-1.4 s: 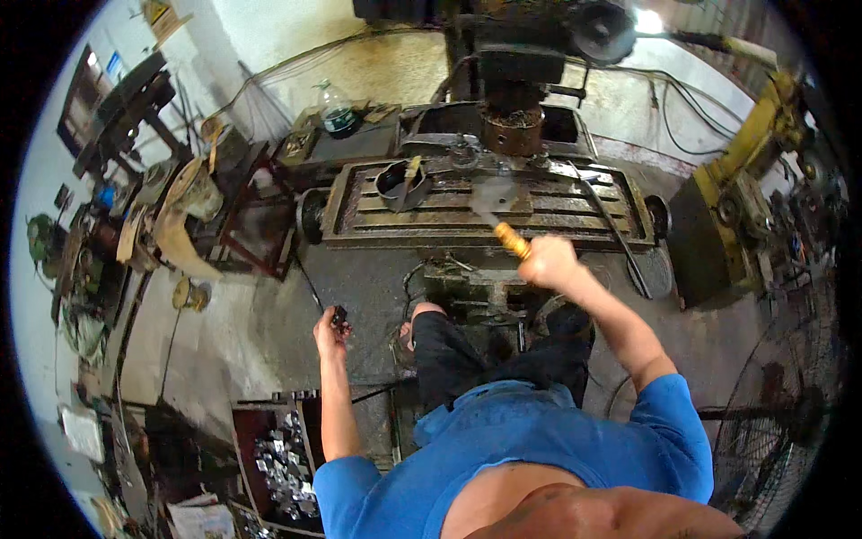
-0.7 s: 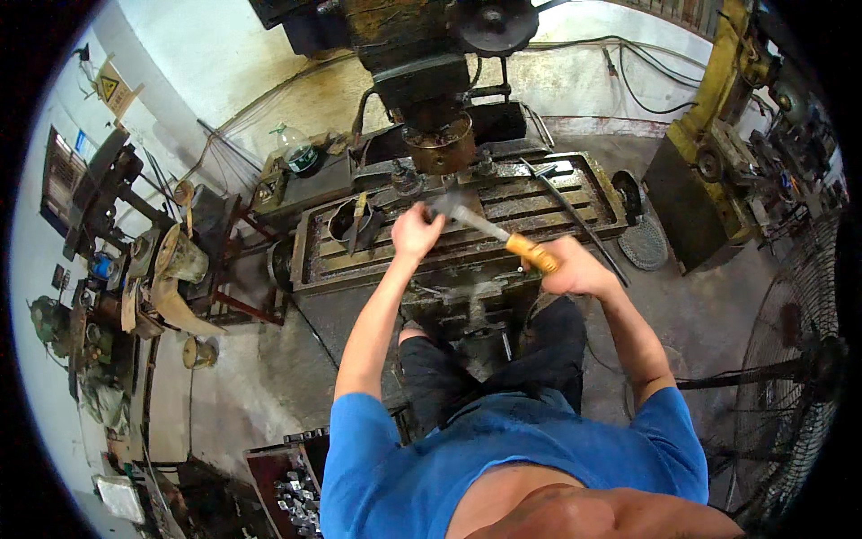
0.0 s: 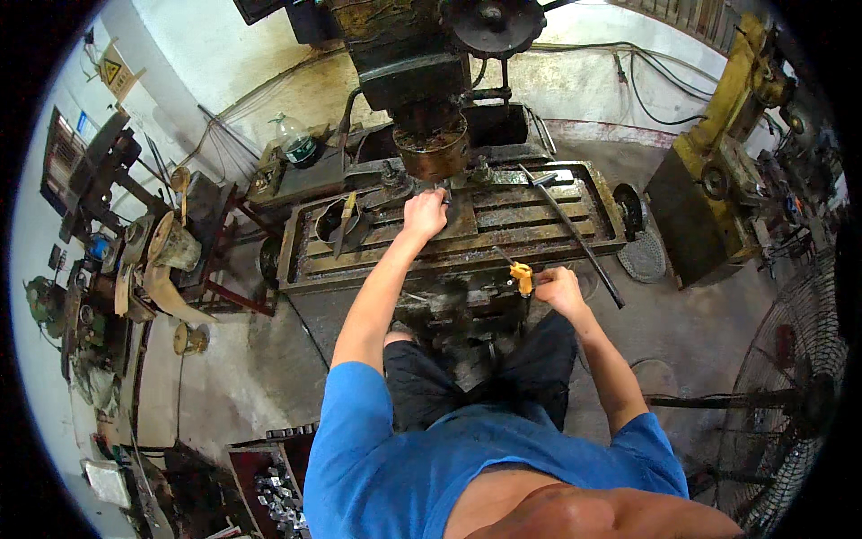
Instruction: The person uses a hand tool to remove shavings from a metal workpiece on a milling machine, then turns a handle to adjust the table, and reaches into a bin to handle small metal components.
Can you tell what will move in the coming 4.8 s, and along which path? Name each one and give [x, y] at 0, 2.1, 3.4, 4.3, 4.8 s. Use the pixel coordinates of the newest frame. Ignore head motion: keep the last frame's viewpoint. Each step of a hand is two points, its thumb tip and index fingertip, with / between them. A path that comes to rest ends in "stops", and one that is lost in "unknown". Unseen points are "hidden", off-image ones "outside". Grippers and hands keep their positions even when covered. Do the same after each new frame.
oil brush: [345, 221] [407, 204] [345, 211] [345, 218] [345, 218]
milling machine feed lever: [560, 4] [641, 99] [629, 117] [665, 91] [669, 64]
left hand: [446, 206]/[444, 196] [385, 223]/[387, 214] [345, 239]/[340, 222] [256, 458]/[246, 456] [276, 461]/[270, 458]
right hand: [541, 288]/[541, 278] [694, 195]/[694, 168] [673, 212]/[667, 196] [711, 167]/[709, 126] [728, 120]/[721, 92]

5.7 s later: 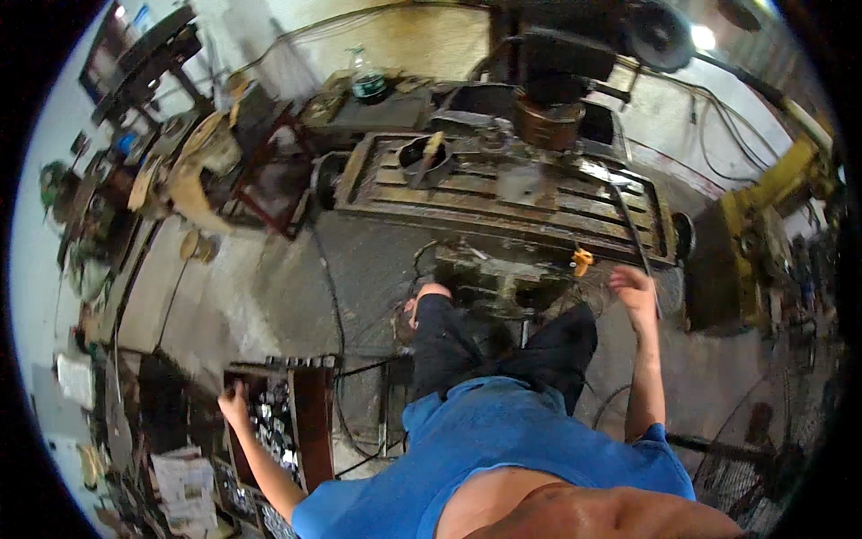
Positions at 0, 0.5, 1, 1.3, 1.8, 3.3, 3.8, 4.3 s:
yellow air blow gun: [582, 260] [597, 257] [453, 321] [405, 338] [562, 181] [656, 235] [581, 263] [583, 260]
small metal workpiece: [230, 392] [260, 318] [326, 293] [343, 306] [350, 280] [529, 174] [518, 181] [536, 165]
left hand: [242, 383]/[239, 387] [262, 322]/[253, 311] [315, 290]/[320, 288] [330, 295]/[338, 297] [340, 266]/[348, 274] [529, 182]/[530, 170] [514, 188]/[518, 179] [531, 172]/[529, 163]
right hand: [629, 286]/[623, 266] [587, 271]/[589, 268] [485, 334]/[472, 309] [452, 344]/[453, 328] [570, 208]/[577, 207] [641, 262]/[633, 241] [585, 274]/[587, 266] [624, 280]/[621, 264]

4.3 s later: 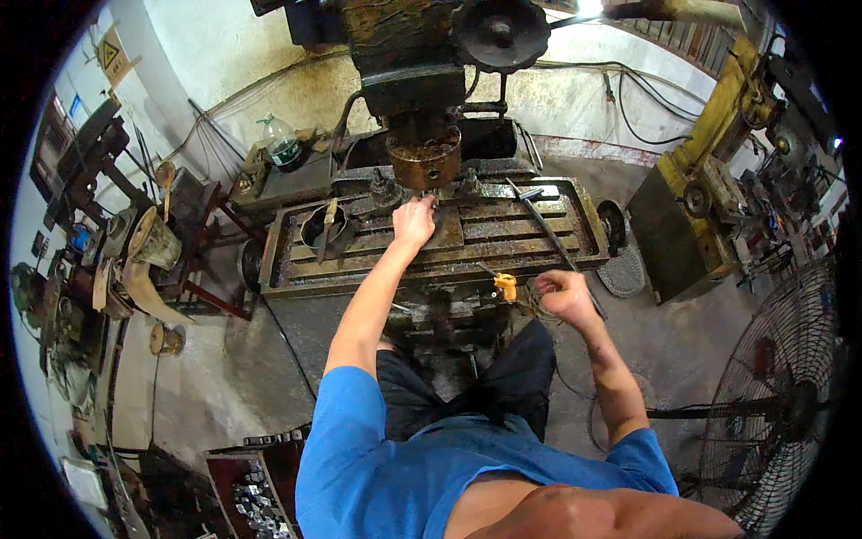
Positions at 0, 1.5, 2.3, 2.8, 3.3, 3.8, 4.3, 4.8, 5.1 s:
milling machine feed lever: [653, 9] [631, 119] [630, 107] [623, 111] [635, 103] [637, 101] [657, 76] [667, 22] [657, 14]
small metal workpiece: hidden hidden hidden hidden hidden hidden [227, 487] [224, 364] [238, 357]
left hand: [431, 211]/[427, 203] [429, 207]/[414, 208] [234, 461]/[227, 457] [263, 463]/[253, 466] [270, 460]/[263, 460] [257, 450]/[254, 445] [226, 490]/[228, 485] [219, 376]/[224, 360] [231, 365]/[234, 357]
right hand: [549, 294]/[542, 278] [689, 205]/[680, 180] [683, 187]/[674, 166] [671, 196]/[665, 172] [688, 179]/[678, 157] [692, 176]/[687, 156] [734, 118]/[716, 97] [759, 62]/[756, 34] [527, 295]/[524, 284]

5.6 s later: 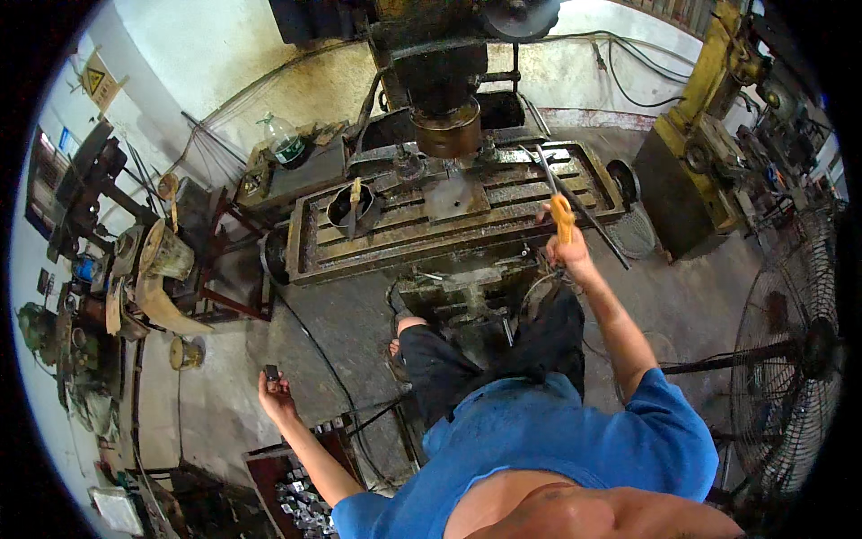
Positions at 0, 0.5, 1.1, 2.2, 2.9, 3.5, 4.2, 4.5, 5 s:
yellow air blow gun: [562, 216] [480, 189] [504, 278] [531, 246] stops
milling machine feed lever: outside outside outside outside outside [634, 79] [637, 74] [628, 67] [630, 68]
small metal workpiece: [272, 372] [274, 363] [393, 284] [454, 181] [446, 170] [447, 174] hidden hidden hidden
left hand: [260, 374]/[265, 369] [262, 363]/[266, 359] [386, 271]/[388, 270] [453, 190]/[449, 182] [453, 179]/[439, 174] [453, 179]/[434, 181] [357, 222]/[337, 206] [354, 227]/[344, 212] [339, 226]/[339, 218]
right hand: [549, 252]/[538, 224] [494, 212]/[502, 208] [539, 294]/[542, 284] [541, 259]/[541, 251] [737, 17]/outside [693, 138]/[697, 138] [693, 145]/[698, 137] [691, 134]/[693, 128] [691, 135]/[694, 129]

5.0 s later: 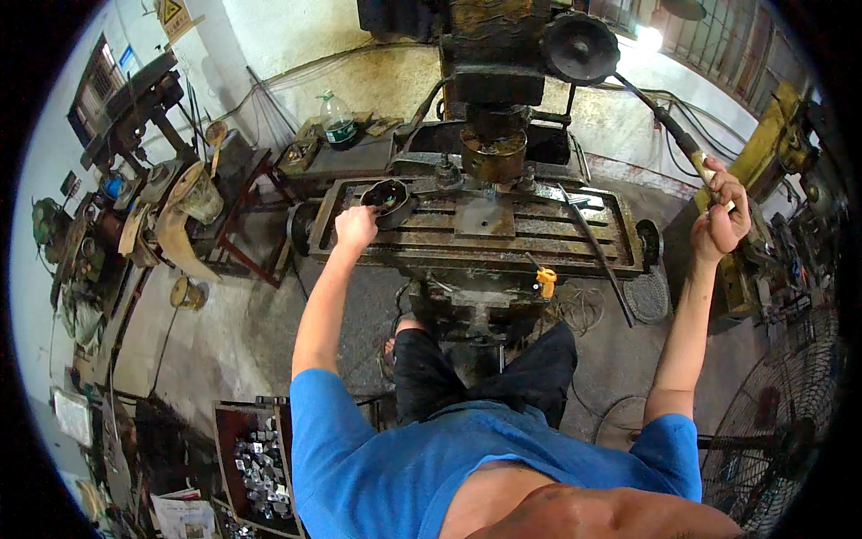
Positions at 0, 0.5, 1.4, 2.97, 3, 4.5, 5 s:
oil brush: [379, 209] [355, 219] [458, 186] [388, 199] stops
milling machine feed lever: [676, 132] [680, 133] [674, 139] [661, 157] [665, 157] [686, 70] [665, 61]
left hand: [370, 215]/[373, 208] [341, 232]/[342, 223] [456, 191]/[457, 191] [332, 261]/[314, 241] [314, 271]/[296, 253] [269, 413]/[265, 414] [238, 437]/[234, 435]
right hand: [717, 207]/[722, 202] [718, 206]/[721, 202] [709, 217]/[716, 213] [688, 217]/[688, 209] [697, 218]/[696, 207] [767, 96]/[756, 83] [596, 296]/[592, 284]

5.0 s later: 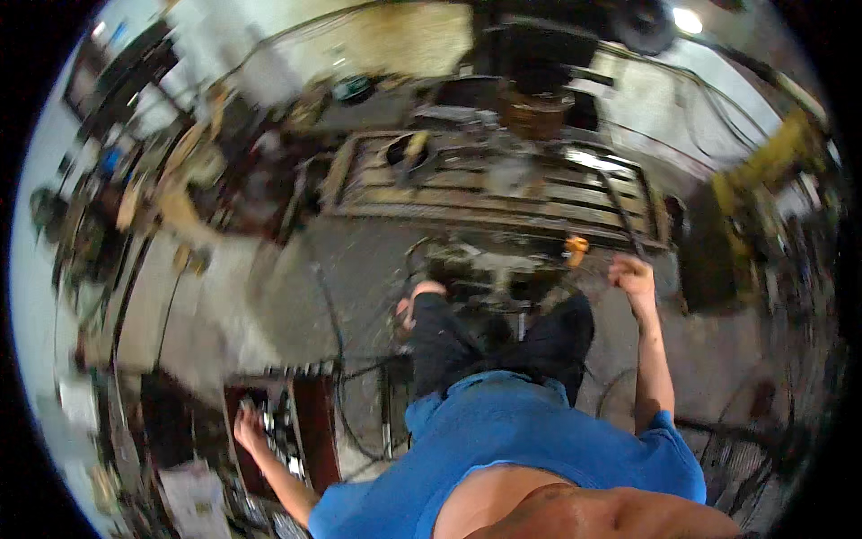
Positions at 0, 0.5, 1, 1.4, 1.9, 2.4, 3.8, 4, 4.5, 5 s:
yellow air blow gun: [576, 249] [579, 242] [462, 326] [422, 342] [547, 181] [547, 302] [577, 233] [572, 249] stops
milling machine feed lever: [748, 63] [748, 63] [748, 63] [748, 63] [748, 63] [748, 63] [748, 63] [748, 63] [748, 63] [771, 84]
small metal workpiece: [248, 406] [218, 387] [277, 317] [333, 310] [339, 297] [345, 319] [507, 175] [501, 173] [522, 157] [515, 152]
left hand: [245, 410]/[240, 407] [226, 392]/[214, 384] [269, 322]/[268, 316] [321, 306]/[326, 304] [325, 291]/[329, 296] [337, 309]/[341, 311] [507, 179]/[497, 168] [501, 179]/[498, 169] [519, 166]/[516, 155] [519, 161]/[504, 157]
right hand: [626, 272]/[621, 258] [572, 256]/[573, 245] [492, 336]/[481, 309] [463, 353]/[463, 337] [551, 207]/[557, 203] [572, 324]/[571, 313] [579, 251]/[576, 246] [573, 260]/[577, 256] [616, 280]/[612, 265] unknown

